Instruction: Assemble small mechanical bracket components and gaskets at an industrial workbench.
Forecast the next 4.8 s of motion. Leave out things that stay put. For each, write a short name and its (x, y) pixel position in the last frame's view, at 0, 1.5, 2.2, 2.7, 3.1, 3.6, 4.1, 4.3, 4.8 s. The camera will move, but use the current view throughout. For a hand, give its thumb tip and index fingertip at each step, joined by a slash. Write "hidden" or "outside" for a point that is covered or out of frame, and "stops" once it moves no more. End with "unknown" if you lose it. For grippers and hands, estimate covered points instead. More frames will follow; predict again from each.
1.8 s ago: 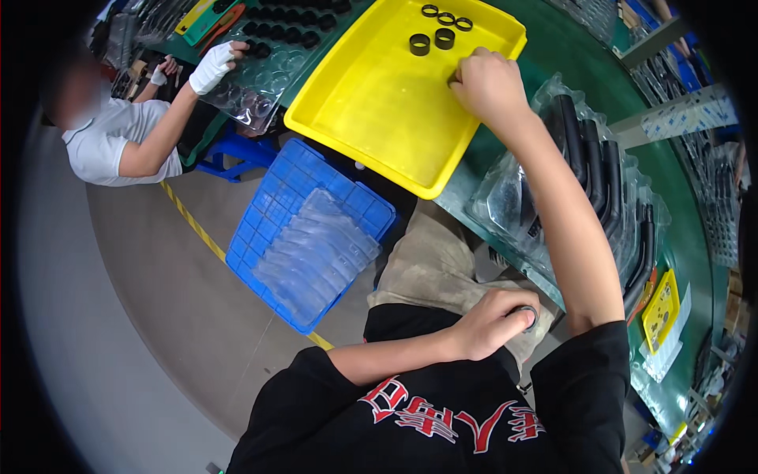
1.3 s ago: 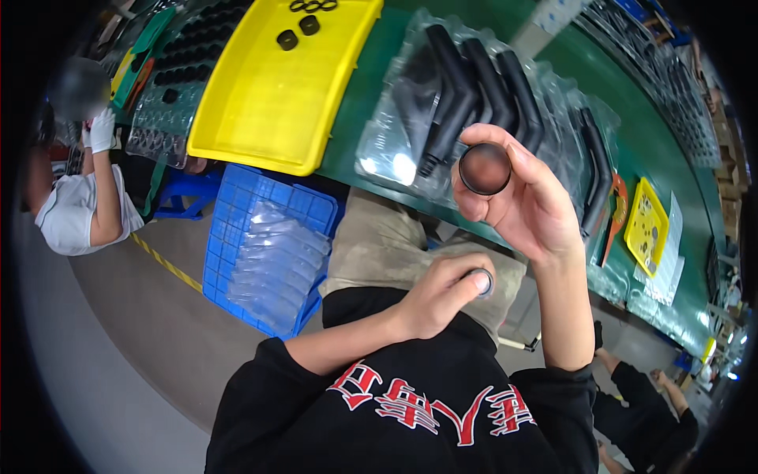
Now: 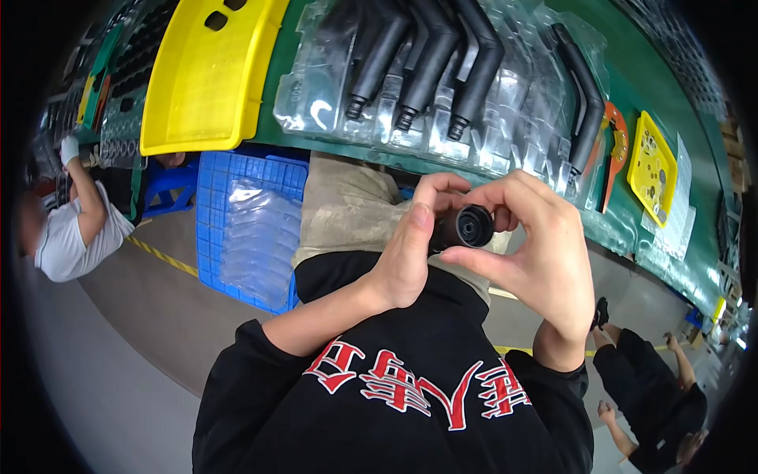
black angled spray-gun handle: (448, 230) (443, 233) (470, 255) (454, 252) (451, 254) (449, 256) (452, 257) (455, 256) (462, 263)
wide black plastic sleeve: (471, 225) (449, 226) (471, 257) (461, 252) (457, 253) (455, 255) (459, 258) (461, 259) (464, 265)
white O-ring gasket: hidden hidden (467, 245) (472, 252) (467, 252) (468, 258) (466, 262) stops
left hand: (422, 200)/(467, 187) (424, 205)/(462, 219) (453, 238)/(491, 228) (471, 260)/(481, 245) (473, 265)/(477, 251) (469, 265)/(477, 260) (469, 260)/(482, 259) (466, 257)/(482, 259) (462, 256)/(477, 262)
right hand: (459, 260)/(478, 218) (648, 179)/(650, 180) (481, 237)/(481, 232) (480, 245)/(481, 241) (464, 253)/(467, 240) (463, 280)/(465, 245) (464, 278)/(466, 237) (464, 283)/(464, 243) (464, 288)/(465, 248)

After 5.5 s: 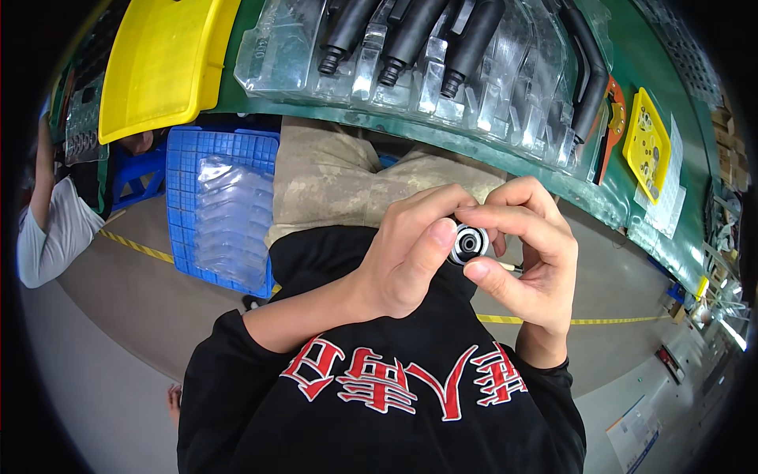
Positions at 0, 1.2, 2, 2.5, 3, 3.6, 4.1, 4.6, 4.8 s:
black angled spray-gun handle: (462, 242) (445, 231) (437, 195) (419, 201) (435, 226) (457, 230) (459, 231) (451, 221) (450, 220)
wide black plastic sleeve: (464, 243) (445, 229) (439, 192) (417, 198) (435, 223) (458, 230) (460, 232) (456, 223) (455, 221)
white O-ring gasket: (468, 243) (442, 229) (442, 192) (414, 196) (433, 221) (460, 230) (464, 234) hidden hidden
silver metal washer disc: hidden (649, 189) (652, 155) (668, 166) (672, 178) (535, 214) (497, 236) (473, 235) (470, 235)
left hand: (458, 228)/(483, 237) (446, 257)/(452, 223) (424, 193)/(455, 186) (385, 189)/(433, 194) (421, 215)/(449, 213) (444, 220)/(466, 219) (444, 226)/(475, 222) (458, 231)/(474, 222) (461, 233)/(475, 222)
right hand: (460, 269)/(461, 221) (664, 166)/(662, 171) (661, 159)/(664, 158) (673, 171)/(667, 164) (674, 190)/(674, 167) (547, 251)/(555, 201) (490, 271)/(495, 228) (454, 258)/(488, 247) (449, 258)/(481, 242)

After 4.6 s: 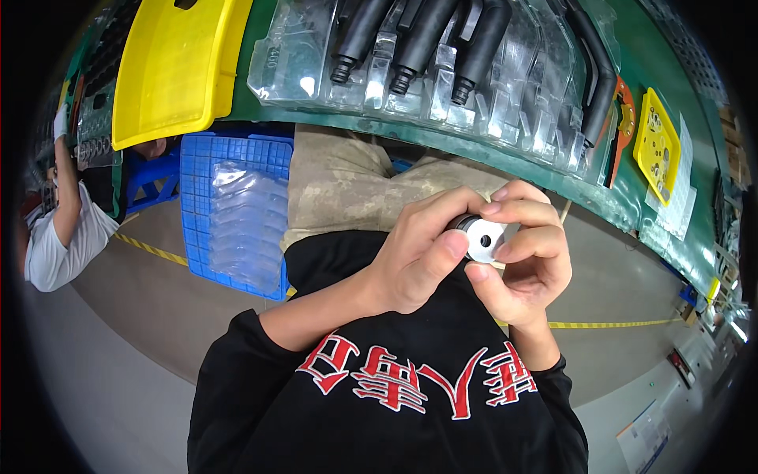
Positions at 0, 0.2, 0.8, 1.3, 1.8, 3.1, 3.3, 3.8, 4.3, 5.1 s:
black angled spray-gun handle: (462, 228) (461, 226) (458, 221) (442, 244) (398, 238) (416, 216) (416, 216) (420, 232) (421, 250) (428, 216)
wide black plastic sleeve: (467, 229) (466, 227) (459, 237) (454, 244) (407, 237) (423, 216) (422, 216) hidden hidden (439, 214)
silver metal washer disc: (484, 241) (481, 241) (476, 236) (486, 243) (444, 236) (445, 217) (442, 218) (424, 230) (415, 235) (448, 217)
thin black retaining ring: outside outside outside outside outside (440, 215) (437, 215) (438, 226) (443, 238) (454, 216)
left hand: (468, 237)/(485, 228) (471, 239)/(486, 228) (467, 234)/(481, 220) (464, 277)/(468, 237) (426, 255)/(415, 219) (395, 228)/(450, 209) (394, 228)/(448, 213) (390, 222)/(453, 201) (390, 235)/(448, 210) (461, 252)/(455, 188)
right hand: (465, 263)/(498, 253) (460, 263)/(491, 248) (457, 263)/(496, 228) (528, 75)/(521, 53) outside (435, 254)/(433, 190) (426, 263)/(430, 192) (431, 285)/(421, 192) (446, 281)/(437, 213) (612, 158)/(613, 166)

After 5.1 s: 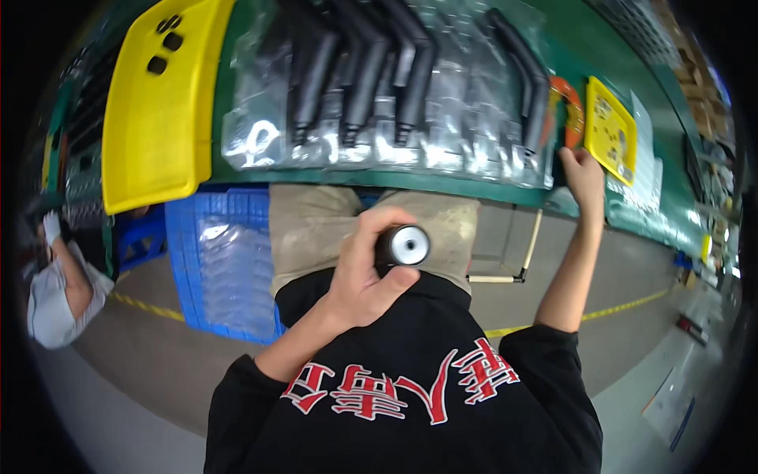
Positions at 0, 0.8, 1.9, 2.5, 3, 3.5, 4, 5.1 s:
black angled spray-gun handle: (388, 249) (380, 243) (391, 247) (403, 242) (397, 257) (391, 271) (284, 275) hidden
silver metal washer disc: (410, 245) (406, 229) (411, 243) (426, 241) (433, 283) (440, 247) (418, 317) (406, 345)
thin black retaining ring: (410, 245) (396, 230) (401, 246) (418, 242) (427, 284) (433, 249) (417, 318) (405, 349)
orange round-jaw pliers: (566, 116) (678, 182) (410, 247) (417, 243) (426, 285) (432, 249) (395, 324) (403, 344)
left hand: (420, 274)/(409, 220) (409, 264)/(407, 213) (409, 277)/(409, 222) (402, 261)/(410, 217) (393, 294)/(411, 256) (423, 301)/(427, 247) (395, 422)/(433, 371) (407, 349)/(422, 342)
right hand: (565, 154)/(568, 162) (629, 237)/(642, 234) (449, 321)/(475, 260) (447, 258)/(465, 225) (444, 254)/(453, 237) (447, 269)/(457, 244) (436, 286)/(446, 272) (414, 234)/(432, 239)

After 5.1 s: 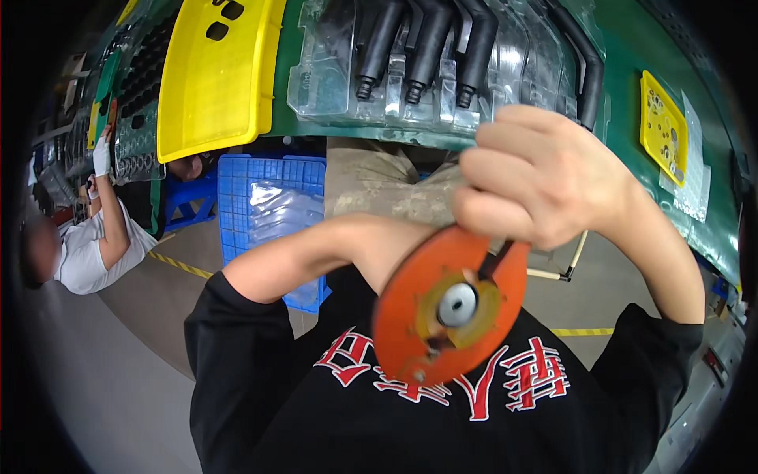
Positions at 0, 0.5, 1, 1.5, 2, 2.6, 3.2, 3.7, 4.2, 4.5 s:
black angled spray-gun handle: hidden (414, 233) (406, 220) (399, 208) hidden hidden hidden hidden hidden (381, 214)
silver metal washer disc: (457, 305) (435, 226) (455, 281) (420, 205) (407, 194) (419, 196) (409, 200) (418, 253) (431, 272) (402, 207)
thin black retaining ring: (457, 305) (435, 226) (455, 281) (420, 205) (407, 194) (419, 196) (409, 200) (418, 253) (431, 272) (402, 207)
orange round-jaw pliers: (454, 303) (427, 235) (448, 284) (411, 211) (401, 200) (411, 201) (401, 207) (414, 263) (426, 275) (400, 217)
left hand: (458, 307)/(473, 304) (437, 257)/(476, 193) (463, 301)/(496, 258) (445, 245)/(454, 188) (430, 266)/(450, 200) (432, 244)/(445, 173) (432, 238)/(434, 175) (397, 256)/(420, 198) (464, 283)/(493, 218) (411, 221)/(429, 172)
right hand: (477, 186)/(495, 189) (488, 208)/(491, 192) (490, 209)/(485, 189) (479, 206)/(489, 185) (477, 206)/(483, 189) (482, 214)/(482, 187) (479, 213)/(483, 200) (468, 209)/(463, 181) (464, 192)/(453, 169) (468, 192)/(472, 173)

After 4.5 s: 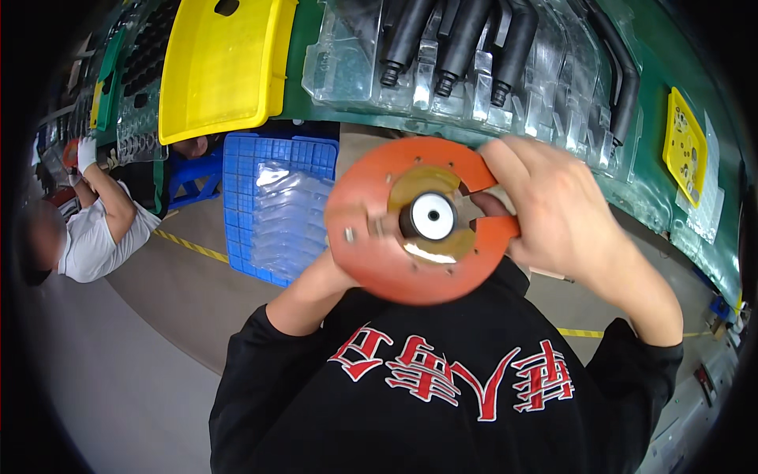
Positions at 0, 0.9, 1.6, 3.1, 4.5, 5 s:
black angled spray-gun handle: (409, 222) hidden hidden hidden (468, 274) (383, 247)
silver metal washer disc: (432, 216) (437, 200) (480, 299) (486, 255) (493, 270) (487, 323)
thin black retaining ring: (432, 216) (437, 200) (480, 299) (486, 255) (493, 270) (487, 323)
orange round-jaw pliers: (423, 219) (425, 202) (472, 299) (475, 257) (477, 272) (480, 325)
left hand: (441, 232)/(464, 179) (457, 240)/(460, 179) (483, 312)/(541, 254) (492, 279)/(527, 217) (496, 258)/(522, 260) (492, 341)/(528, 279)
right hand: (496, 199)/(502, 179) (508, 213)/(513, 192) (519, 216)/(525, 205) (524, 190)/(535, 183) (565, 260)/(576, 237) (508, 221)/(520, 215)

